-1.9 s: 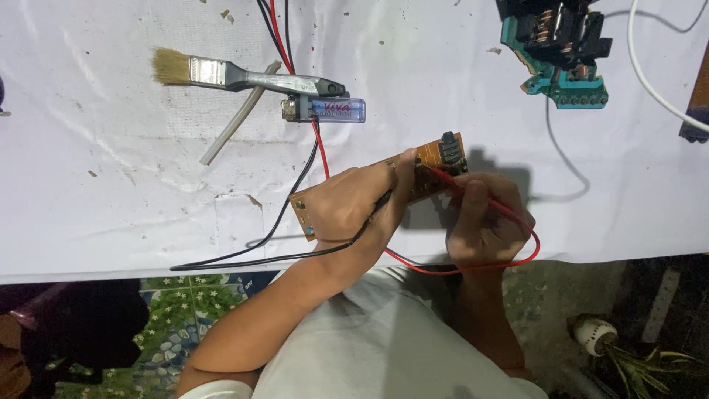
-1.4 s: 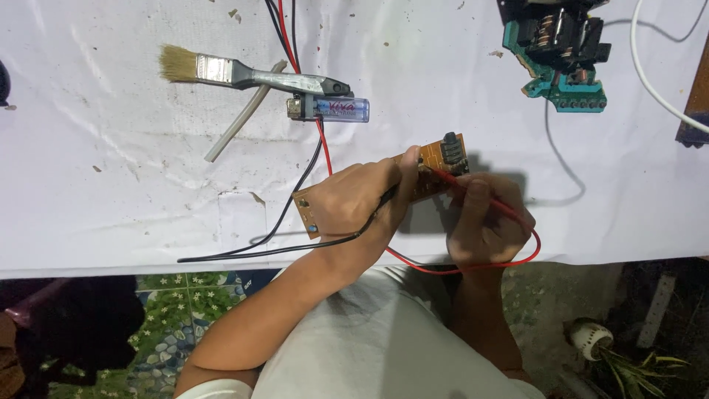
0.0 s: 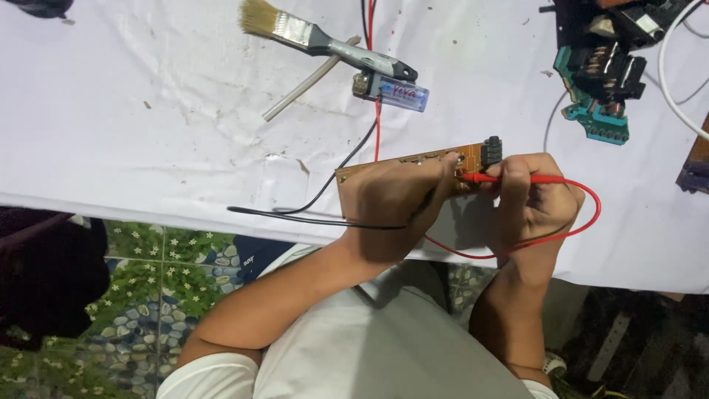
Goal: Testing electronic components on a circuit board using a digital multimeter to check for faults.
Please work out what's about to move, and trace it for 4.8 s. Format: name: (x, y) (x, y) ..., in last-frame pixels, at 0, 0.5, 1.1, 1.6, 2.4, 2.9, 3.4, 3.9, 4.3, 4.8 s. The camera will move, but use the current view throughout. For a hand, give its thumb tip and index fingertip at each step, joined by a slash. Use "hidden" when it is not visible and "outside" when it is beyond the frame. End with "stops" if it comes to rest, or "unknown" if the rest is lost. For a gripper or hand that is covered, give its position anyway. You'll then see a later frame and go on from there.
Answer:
red multimeter probe: (510, 178) (509, 171) (506, 166) (514, 174) (507, 230) (497, 227) (496, 226) (500, 226) (504, 226) (505, 224)
black multimeter probe: (427, 199) (415, 199) (411, 205) (412, 206) (428, 216) (428, 207) (429, 206) (430, 204) (440, 207) (443, 201)
left hand: (451, 168)/(426, 194) (437, 160)/(419, 192) (435, 166)/(417, 198) (431, 168)/(414, 206) (456, 179)/(427, 220) (455, 174)/(424, 212) (456, 172)/(424, 211) (456, 172)/(424, 210) (467, 173)/(433, 210) (469, 172)/(439, 206)
right hand: (520, 158)/(496, 178) (514, 152)/(496, 167) (512, 148)/(494, 160) (526, 152)/(497, 165) (530, 224)/(498, 222) (514, 219)/(486, 216) (509, 214)/(485, 214) (514, 211)/(489, 214) (519, 211)/(490, 216) (519, 210)/(493, 211)

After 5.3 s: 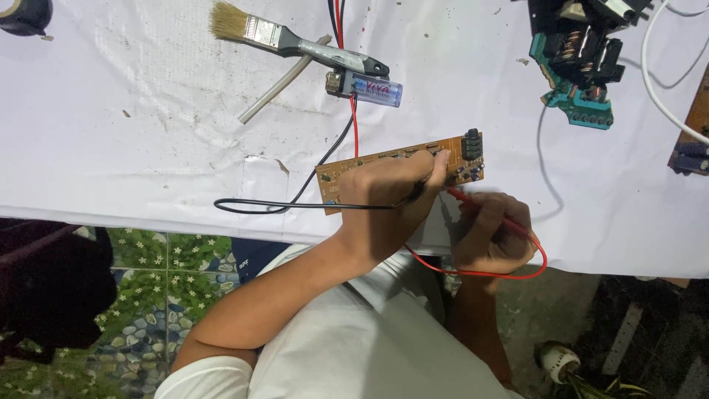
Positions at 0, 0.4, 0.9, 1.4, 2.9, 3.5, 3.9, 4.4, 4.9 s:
red multimeter probe: (487, 212) (493, 212) (494, 209) (495, 210) (498, 209) (500, 207) (502, 208) (503, 208) (497, 211)
black multimeter probe: (417, 191) (418, 189) (424, 185) (430, 186) (439, 184) (443, 180) (446, 182) (447, 183) (425, 183)
left hand: (437, 157)/(408, 199) (439, 159)/(412, 198) (445, 152)/(416, 191) (452, 151)/(420, 193) (460, 151)/(430, 191) (454, 140)/(435, 179) (469, 154)/(439, 181) (471, 151)/(437, 187) (449, 147)/(418, 192)
right hand: (502, 197)/(477, 201) (507, 200)/(481, 203) (511, 197)/(485, 201) (510, 197)/(486, 200) (513, 194)/(488, 197) (514, 196)/(491, 196) (516, 196)/(490, 197) (515, 194)/(492, 195) (515, 198)/(489, 201)

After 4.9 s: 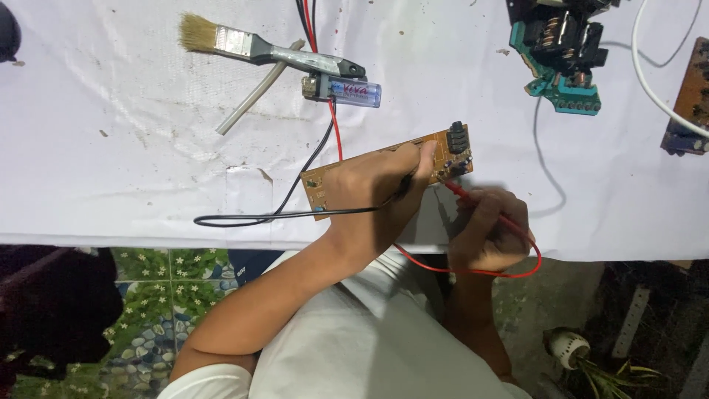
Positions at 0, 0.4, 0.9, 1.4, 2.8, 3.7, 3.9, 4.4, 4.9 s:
red multimeter probe: (483, 207) (465, 219) (455, 218) (464, 213) (454, 194) (455, 193) (457, 193) stops
black multimeter probe: (402, 186) (378, 201) (361, 207) (360, 197) (367, 184) (373, 183) stops
left hand: (424, 149)/(396, 196) (408, 160)/(380, 207) (394, 165)/(363, 216) (392, 158)/(366, 201) (395, 146)/(369, 192) (400, 142)/(377, 188) stops
right hand: (499, 194)/(475, 197) (471, 200)/(449, 210) (453, 201)/(436, 208) (472, 201)/(450, 206) (460, 175)/(437, 185) (460, 173)/(438, 185) (464, 174)/(443, 185) (470, 174)/(447, 183) (472, 174)/(448, 183)

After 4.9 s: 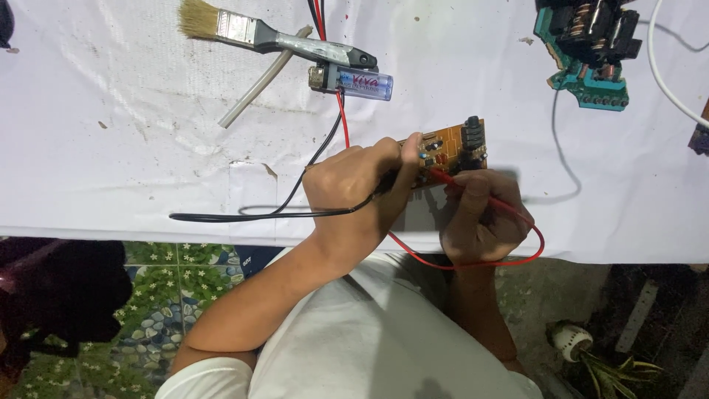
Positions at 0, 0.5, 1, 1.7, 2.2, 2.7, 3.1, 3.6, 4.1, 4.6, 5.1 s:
red multimeter probe: (474, 193) (479, 187) (470, 183) (472, 183) (476, 184) (492, 192) (474, 210) (411, 227) (400, 218) (401, 214) (403, 212)
black multimeter probe: (385, 182) (386, 176) (388, 173) (388, 172) (386, 171) (369, 182) (319, 207) (279, 229) (282, 221) (289, 220) (292, 220)
left hand: (418, 142)/(389, 188) (413, 130)/(384, 184) (413, 124)/(385, 181) (410, 124)/(387, 177) (411, 124)/(385, 180) (397, 140)/(360, 194) (354, 157)/(335, 210) (311, 176)/(301, 231) (311, 167)/(299, 224) (319, 168)/(302, 227) (319, 167)/(302, 228)
right hand: (488, 176)/(462, 184) (495, 178)/(470, 176) (479, 171)/(455, 169) (484, 169)/(460, 168) (488, 172)/(464, 172) (509, 183)/(484, 182) (482, 204)/(462, 198) (401, 216)/(394, 211) (397, 208)/(387, 202) (402, 204)/(390, 201) (401, 201)/(388, 198)

